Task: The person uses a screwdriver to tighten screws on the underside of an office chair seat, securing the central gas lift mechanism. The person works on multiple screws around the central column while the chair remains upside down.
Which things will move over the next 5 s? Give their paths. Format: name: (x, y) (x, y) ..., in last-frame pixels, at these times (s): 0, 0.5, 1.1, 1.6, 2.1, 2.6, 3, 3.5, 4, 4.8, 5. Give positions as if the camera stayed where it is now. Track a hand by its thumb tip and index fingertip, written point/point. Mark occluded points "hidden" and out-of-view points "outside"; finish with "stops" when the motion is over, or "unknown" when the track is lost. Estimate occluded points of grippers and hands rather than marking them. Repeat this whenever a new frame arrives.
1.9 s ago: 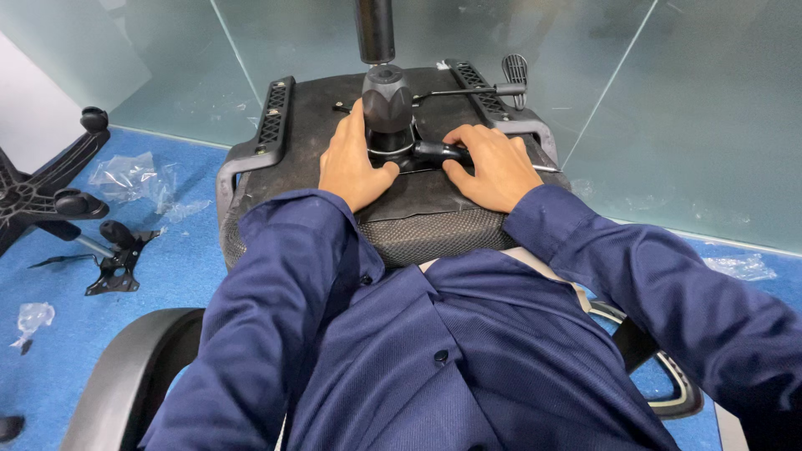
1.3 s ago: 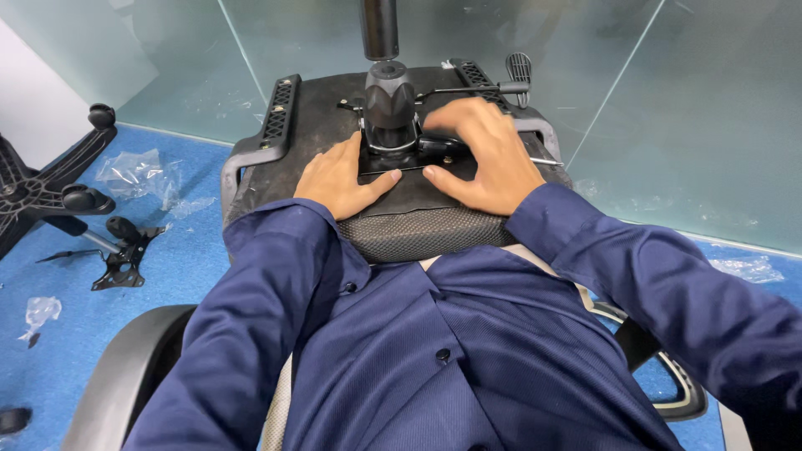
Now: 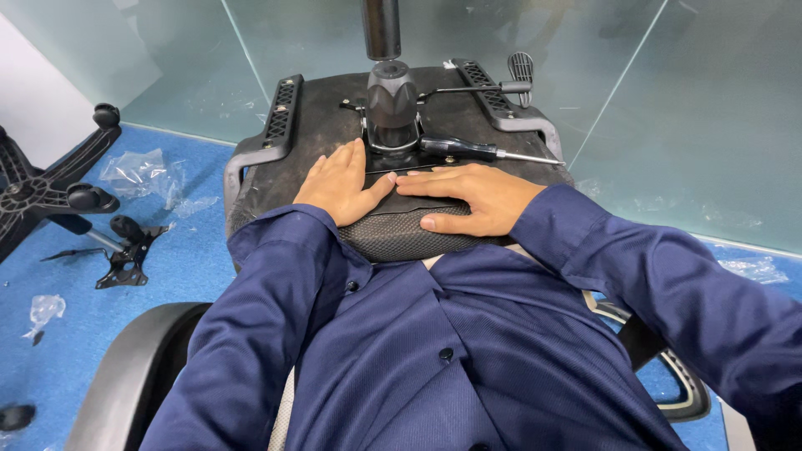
black-handled screwdriver: (484, 152) (484, 152) (484, 152) (484, 152) (461, 144) (489, 45) (496, 55) (495, 50) (546, 65) (462, 75) (457, 88)
right hand: (424, 226)/(396, 188) (422, 226)/(398, 188) (421, 224)/(399, 187) (436, 169)/(428, 145) (454, 154)/(456, 132) (494, 61)/(492, 35) (495, 62)/(490, 44) (486, 69)/(480, 64) (546, 78)/(555, 59) (460, 77)/(449, 77) (472, 79)/(445, 87)

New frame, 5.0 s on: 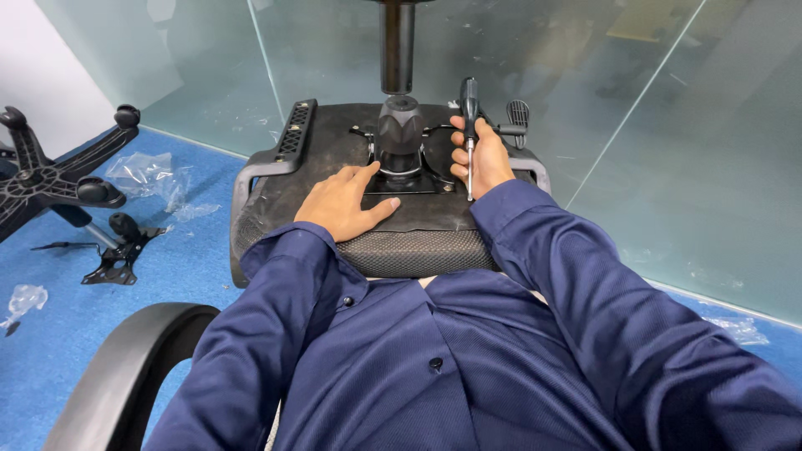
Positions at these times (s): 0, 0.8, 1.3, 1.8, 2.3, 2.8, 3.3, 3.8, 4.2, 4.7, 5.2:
black-handled screwdriver: (470, 125) (498, 105) (496, 99) (479, 101) (474, 92) (464, 97) (451, 94) (451, 104) (445, 108) (454, 102) (462, 108)
left hand: (395, 203)/(373, 164) (439, 191)/(442, 170) (441, 194)/(441, 182) (436, 193)/(436, 182) (434, 192)/(434, 182) (429, 193)/(430, 182) (427, 191)/(428, 181) stops
right hand: (480, 119)/(454, 123) (492, 105)/(486, 98) (487, 105)/(473, 107) (460, 114)/(461, 96) (459, 104)/(466, 82) (468, 21)/(453, 41) (445, 18)/(450, 51) (454, 16)/(455, 59) (450, 25)/(436, 54) (471, 22)/(457, 38) (486, 32)/(473, 53)

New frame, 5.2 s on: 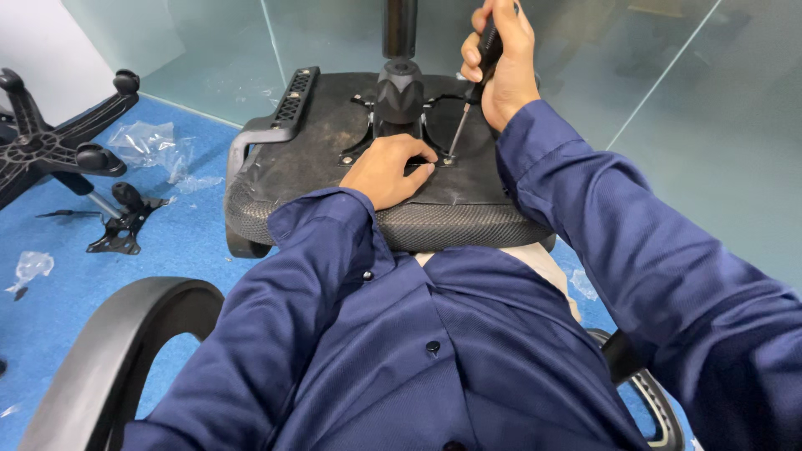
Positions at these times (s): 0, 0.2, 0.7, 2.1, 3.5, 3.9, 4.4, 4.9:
black-handled screwdriver: (480, 75) (478, 73) (468, 77) (462, 64) (472, 68) (477, 71) stops
left hand: (428, 169)/(429, 159) (428, 171)/(429, 160) (429, 170)/(430, 159) (432, 169)/(433, 157) (410, 172)/(412, 176) (406, 174)/(404, 180) (410, 175)/(412, 181) (410, 175)/(413, 184)
right hand: outside/(491, 19) outside/(479, 11) outside/(474, 14) (446, 64)/(450, 23) outside outside/(498, 4) outside outside/(484, 20)

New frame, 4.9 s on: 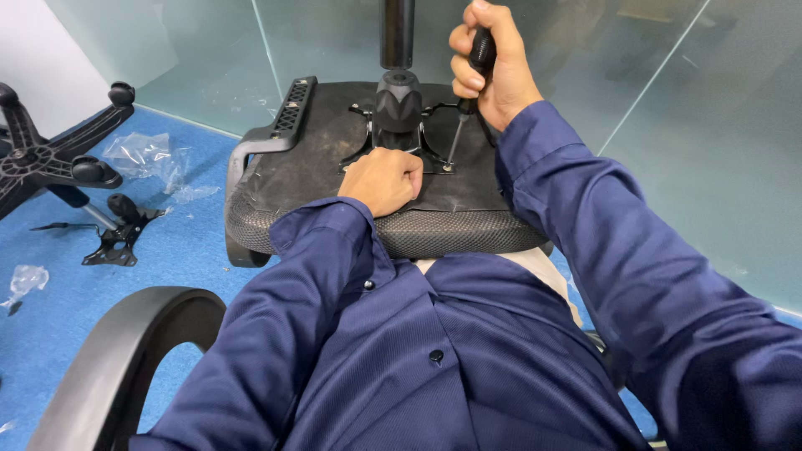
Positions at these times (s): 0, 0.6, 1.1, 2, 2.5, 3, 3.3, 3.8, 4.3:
black-handled screwdriver: (474, 83) (457, 83) (483, 77) (472, 73) (470, 78) (477, 82) (477, 79) (459, 90) (466, 93)
right hand: (481, 8)/(478, 31) (487, 11)/(447, 40) outside/(479, 28) (465, 36)/outside (466, 43)/(475, 5) (478, 50)/(488, 15) (485, 41)/(483, 2) (460, 76)/(455, 32) (458, 80)/(463, 36)

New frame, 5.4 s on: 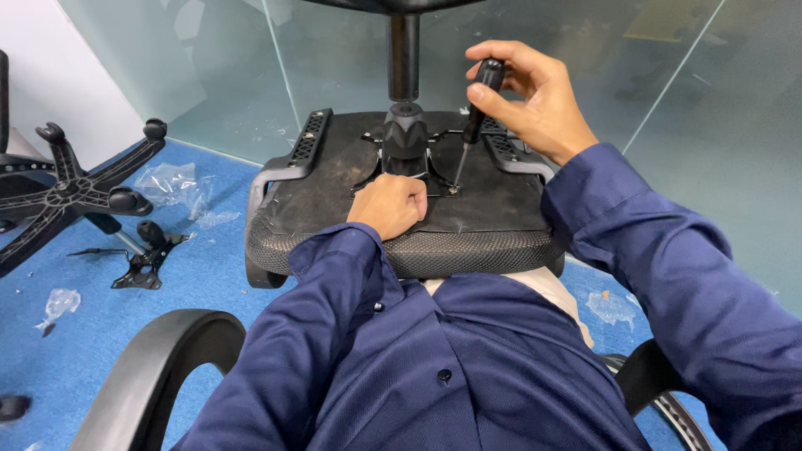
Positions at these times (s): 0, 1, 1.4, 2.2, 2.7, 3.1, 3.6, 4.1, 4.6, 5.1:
right hand: (471, 93)/(469, 55) (484, 69)/(475, 52) (497, 75)/(497, 42) (466, 104)/(479, 54) (473, 93)/(474, 50) (467, 101)/(459, 66) (487, 88)/(480, 54) (485, 75)/(486, 35) (482, 88)/(481, 50) (469, 88)/(470, 41)

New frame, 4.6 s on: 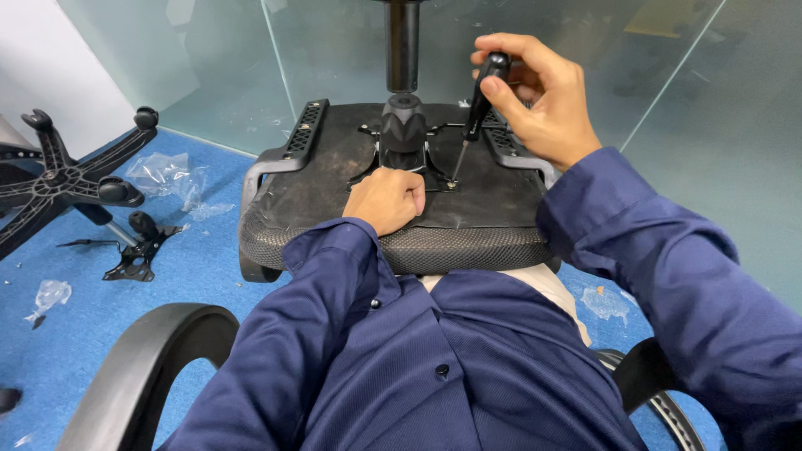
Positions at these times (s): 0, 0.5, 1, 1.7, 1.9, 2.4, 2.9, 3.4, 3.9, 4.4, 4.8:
black-handled screwdriver: (477, 110) (471, 104) (458, 102) (453, 103) (459, 101) (465, 101) (472, 102) (459, 106) (457, 103) (474, 102) (469, 102)
left hand: (409, 198)/(417, 206) (411, 199)/(416, 205) (410, 199)/(417, 204) (410, 199)/(417, 206) (411, 198)/(417, 206) (410, 197)/(417, 205) (409, 199)/(415, 207) (409, 199)/(415, 208) (407, 199)/(415, 207) (404, 188)/(414, 193) (419, 199)/(419, 170)
right hand: (481, 80)/(480, 41) (467, 80)/(469, 32) (438, 89)/(453, 38) (447, 74)/(441, 35) (446, 70)/(446, 33) (453, 62)/(453, 41) (481, 59)/(470, 46) (453, 68)/(446, 46) (457, 87)/(447, 48) (475, 62)/(475, 29) (461, 78)/(471, 34)

